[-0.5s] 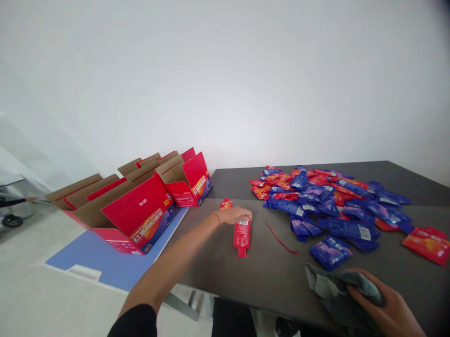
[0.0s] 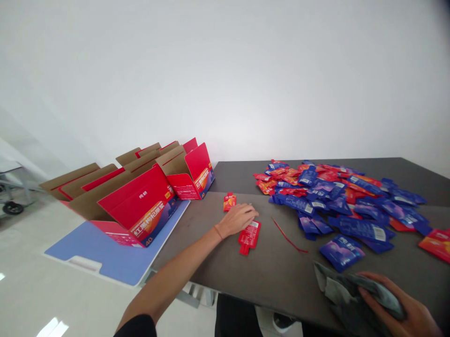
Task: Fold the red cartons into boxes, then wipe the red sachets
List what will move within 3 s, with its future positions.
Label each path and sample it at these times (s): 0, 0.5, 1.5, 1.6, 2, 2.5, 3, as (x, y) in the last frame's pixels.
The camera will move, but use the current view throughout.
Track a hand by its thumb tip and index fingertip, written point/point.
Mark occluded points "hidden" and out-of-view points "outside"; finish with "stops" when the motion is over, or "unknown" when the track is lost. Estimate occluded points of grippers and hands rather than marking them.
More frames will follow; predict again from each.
gray cleaning cloth: (354, 300) (318, 273) (243, 247) (247, 236) (255, 206) stops
red sachet: (250, 235) (249, 235) (248, 232) (246, 245) (248, 238) (245, 235) (245, 241)
left hand: (255, 220)/(257, 219) (247, 268)/(251, 263) (246, 270)/(251, 266) (246, 270)/(252, 266) (246, 268)/(251, 267) (244, 249)/(239, 238) (243, 265)/(239, 255)
right hand: (360, 293)/(358, 279) (319, 283)/(307, 264) (249, 248)/(243, 245) (254, 237)/(248, 234) (258, 205)/(255, 201) (256, 209)/(252, 205) (257, 209)/(253, 204)

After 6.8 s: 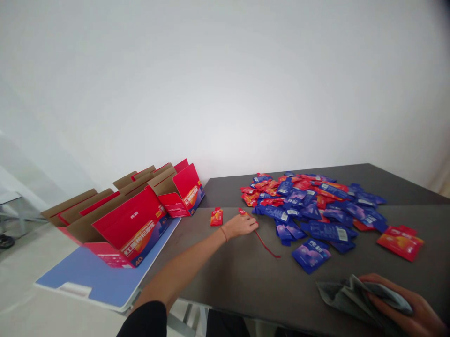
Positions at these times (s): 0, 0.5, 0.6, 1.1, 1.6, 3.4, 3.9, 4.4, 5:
gray cleaning cloth: (359, 300) (358, 302) (357, 301) (359, 302) (360, 303) (325, 266) (242, 239) (234, 239) (235, 233)
red sachet: (244, 216) (245, 221) (245, 219) (236, 213) stops
red sachet: (401, 242) (401, 242) (401, 242) (401, 242) (403, 242) (239, 255) stops
left hand: (252, 226)/(253, 228) (247, 231)/(250, 215) (248, 229)/(250, 214) (241, 219)/(243, 212) (414, 261)/(390, 245) (237, 236)/(242, 234) (230, 287)/(236, 282) stops
right hand: (370, 295)/(357, 281) (366, 296)/(356, 285) (367, 297)/(357, 286) (366, 297)/(358, 287) (364, 295)/(354, 287) (323, 254)/(315, 242) (241, 239)/(239, 232) (241, 238)/(234, 235) (242, 230)/(237, 228)

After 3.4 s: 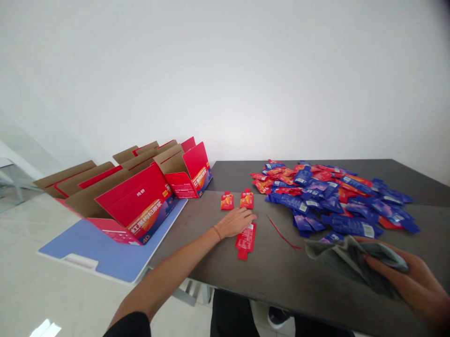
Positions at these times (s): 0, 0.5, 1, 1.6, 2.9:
gray cleaning cloth: (355, 261) (261, 227) (245, 224) (246, 218) (235, 230)
red sachet: (246, 239) (245, 239) (245, 240) (245, 238) (238, 248)
left hand: (250, 222)/(255, 219) (245, 272)/(250, 266) (244, 272)/(250, 268) (243, 271)/(250, 268) (238, 266)/(238, 259)
right hand: (355, 249)/(344, 236) (261, 226)/(258, 219) (254, 224)/(245, 220) (254, 216)/(248, 213) (241, 229)/(236, 225)

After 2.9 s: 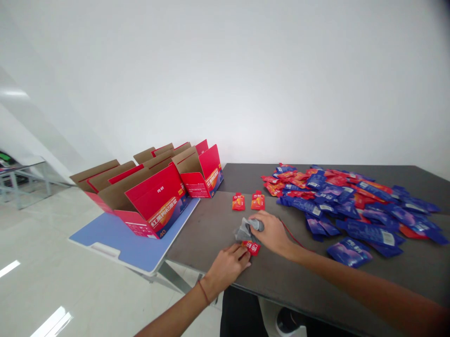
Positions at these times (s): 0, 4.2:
gray cleaning cloth: (247, 229) (424, 290)
red sachet: (250, 247) (224, 199)
left hand: (250, 265)/(249, 258) (253, 200)/(264, 200)
right hand: (253, 228)/(248, 225) (443, 288)/(432, 279)

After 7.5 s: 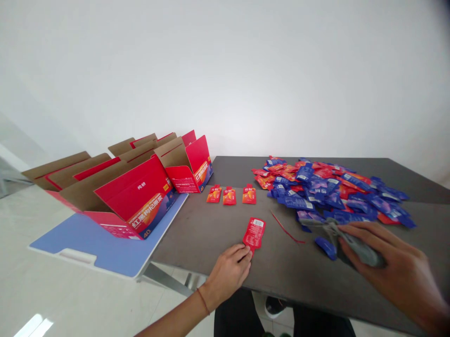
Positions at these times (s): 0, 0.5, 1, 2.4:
gray cleaning cloth: hidden (251, 230) (246, 243) (258, 209)
left hand: (250, 264)/(255, 257) (250, 265)/(259, 258) (250, 264)/(258, 260) (246, 258)/(245, 249)

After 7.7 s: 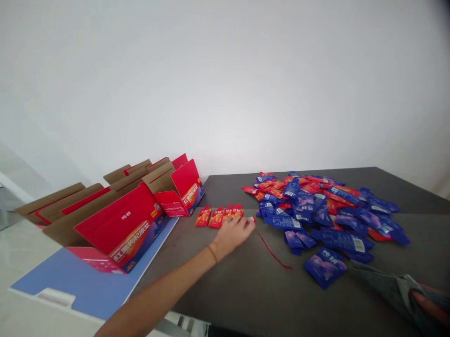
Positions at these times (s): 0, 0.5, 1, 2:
gray cleaning cloth: hidden hidden (328, 271) (233, 250)
red sachet: (247, 222) (238, 249) (241, 256) (237, 264)
left hand: (246, 229)/(253, 225) (245, 269)/(248, 261) (235, 292)/(242, 285) (234, 291)/(243, 288)

